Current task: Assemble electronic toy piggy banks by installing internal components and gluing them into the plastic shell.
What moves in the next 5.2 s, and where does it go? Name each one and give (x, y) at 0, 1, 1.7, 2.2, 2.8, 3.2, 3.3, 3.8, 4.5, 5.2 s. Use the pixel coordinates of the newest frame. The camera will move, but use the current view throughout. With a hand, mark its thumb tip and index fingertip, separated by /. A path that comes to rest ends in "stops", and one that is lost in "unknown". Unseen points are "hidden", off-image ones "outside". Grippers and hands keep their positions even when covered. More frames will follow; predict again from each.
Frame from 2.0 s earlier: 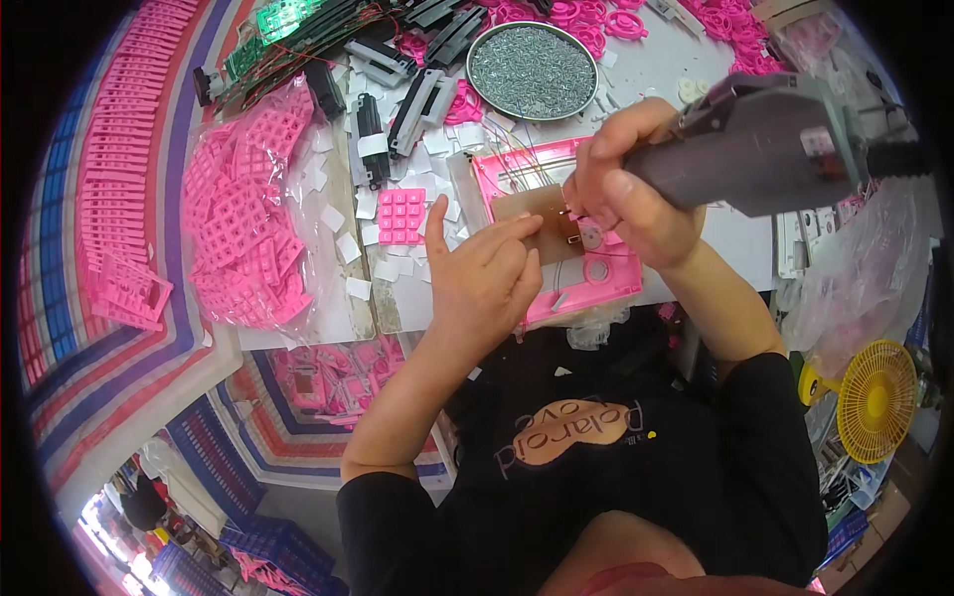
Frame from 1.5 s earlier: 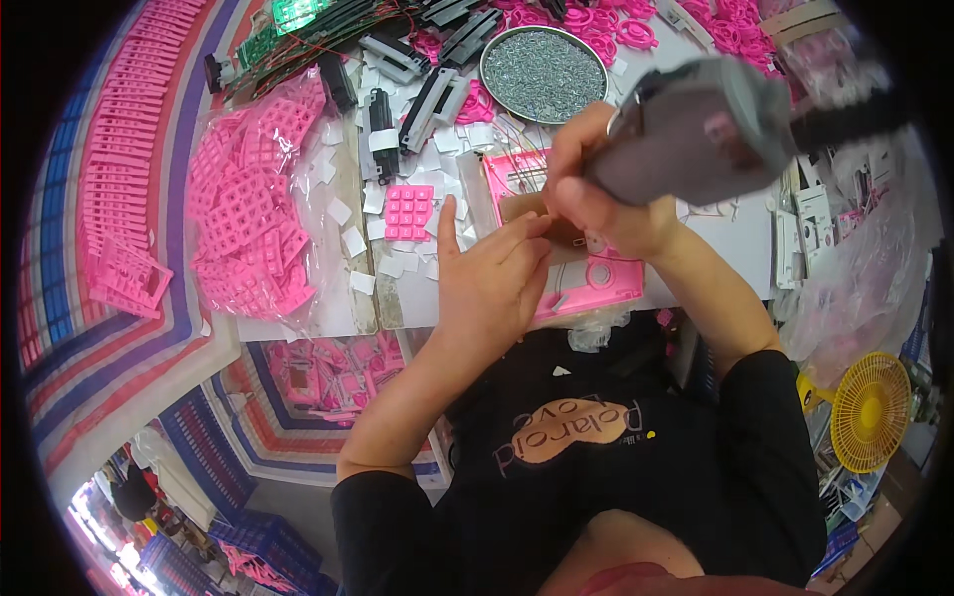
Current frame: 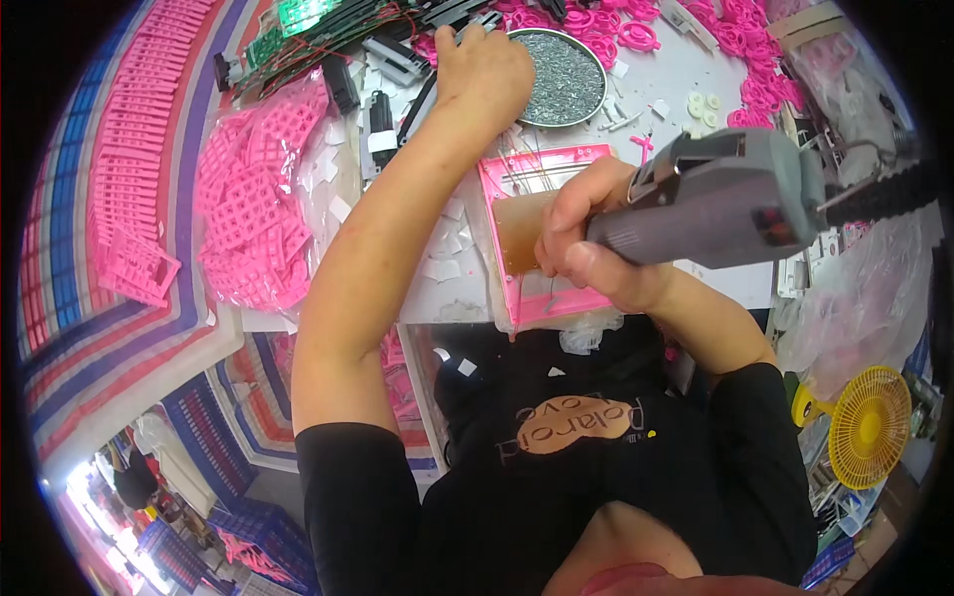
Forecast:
gray electric screwdriver: (715, 204) (723, 200) (635, 79) (643, 65) stops
small brown circuit board with wires: hidden hidden hidden hidden (534, 259) (537, 260) (537, 264) (533, 272) (527, 282) (527, 280)
left hand: (512, 64)/(506, 66) (528, 269)/(513, 256) (539, 298)/(539, 285) (521, 275)/(524, 253) (517, 278)/(514, 268) (525, 272)/(524, 263) (524, 270)/(523, 263) (524, 281)/(530, 266) (479, 315)/(476, 322) (543, 303)/(548, 295)
right hand: (561, 257)/(562, 211) (544, 249)/(546, 201) (491, 189)/(478, 139) (541, 265)/(522, 234) (548, 252)/(527, 224) (552, 275)/(552, 261) (553, 280)/(553, 265) (554, 298)/(549, 284) (550, 308)/(538, 284) (578, 279)/(578, 268)

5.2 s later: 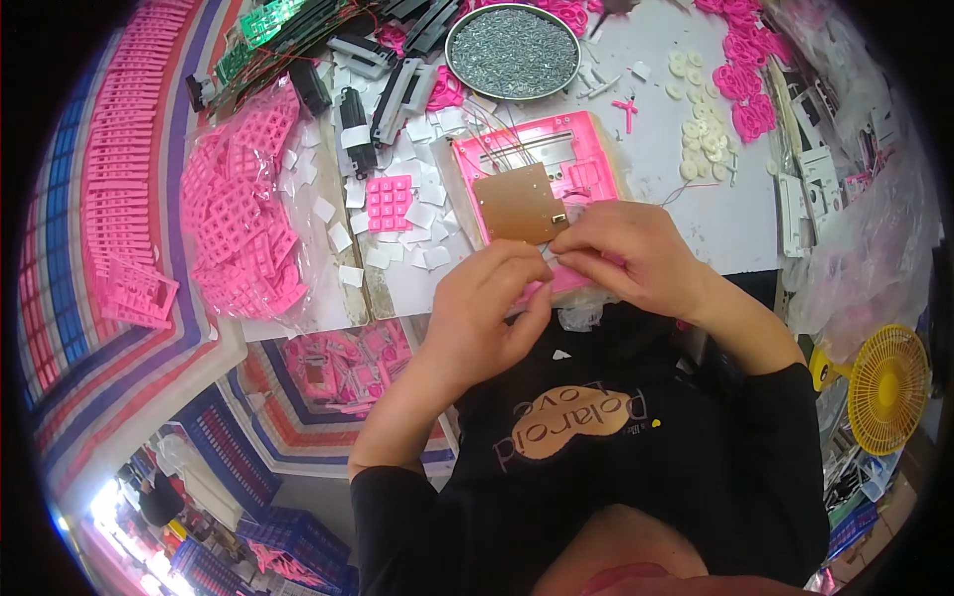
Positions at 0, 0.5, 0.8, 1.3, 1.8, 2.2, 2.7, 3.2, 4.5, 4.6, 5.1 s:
thin red and black lead wires: (498, 145) (498, 145) (498, 145) (498, 145) (498, 145) (498, 145) (503, 145) (520, 130) (547, 173) stops
left hand: (537, 282)/(540, 273) (524, 307)/(528, 259) (555, 300)/(561, 261) (584, 288)/(592, 272) (561, 306)/(606, 272) (561, 306)/(606, 267) (499, 140)/(484, 130) (512, 165)/(515, 148) (544, 169)/(533, 161) (542, 166)/(530, 156) (540, 163)/(529, 153)
right hand: (570, 253)/(569, 241) (628, 279)/(617, 266) (635, 275)/(631, 257) (620, 281)/(627, 272) (630, 289)/(612, 259) (550, 166)/(562, 154) (521, 174)/(528, 161) (528, 125)/(505, 112) (586, 198)/(585, 185) (582, 194)/(580, 181) (562, 172)/(571, 158)

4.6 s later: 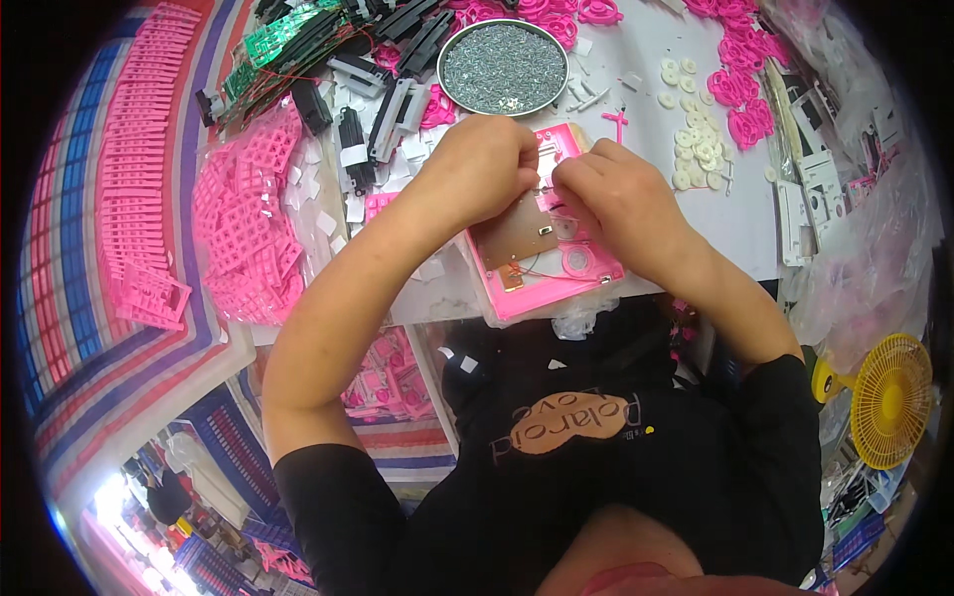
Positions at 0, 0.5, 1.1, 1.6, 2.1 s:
thin red and black lead wires: (537, 191) (535, 189) (540, 197) (520, 194) (499, 191)
left hand: (531, 180)/(520, 171) (530, 177)/(518, 168) (533, 178)/(526, 171) (528, 174)/(524, 167) (384, 121)/(367, 117)
right hand: (570, 208)/(567, 195) (550, 187)/(558, 173) (576, 217)/(559, 206) (561, 211)/(551, 191) (575, 221)/(548, 186)

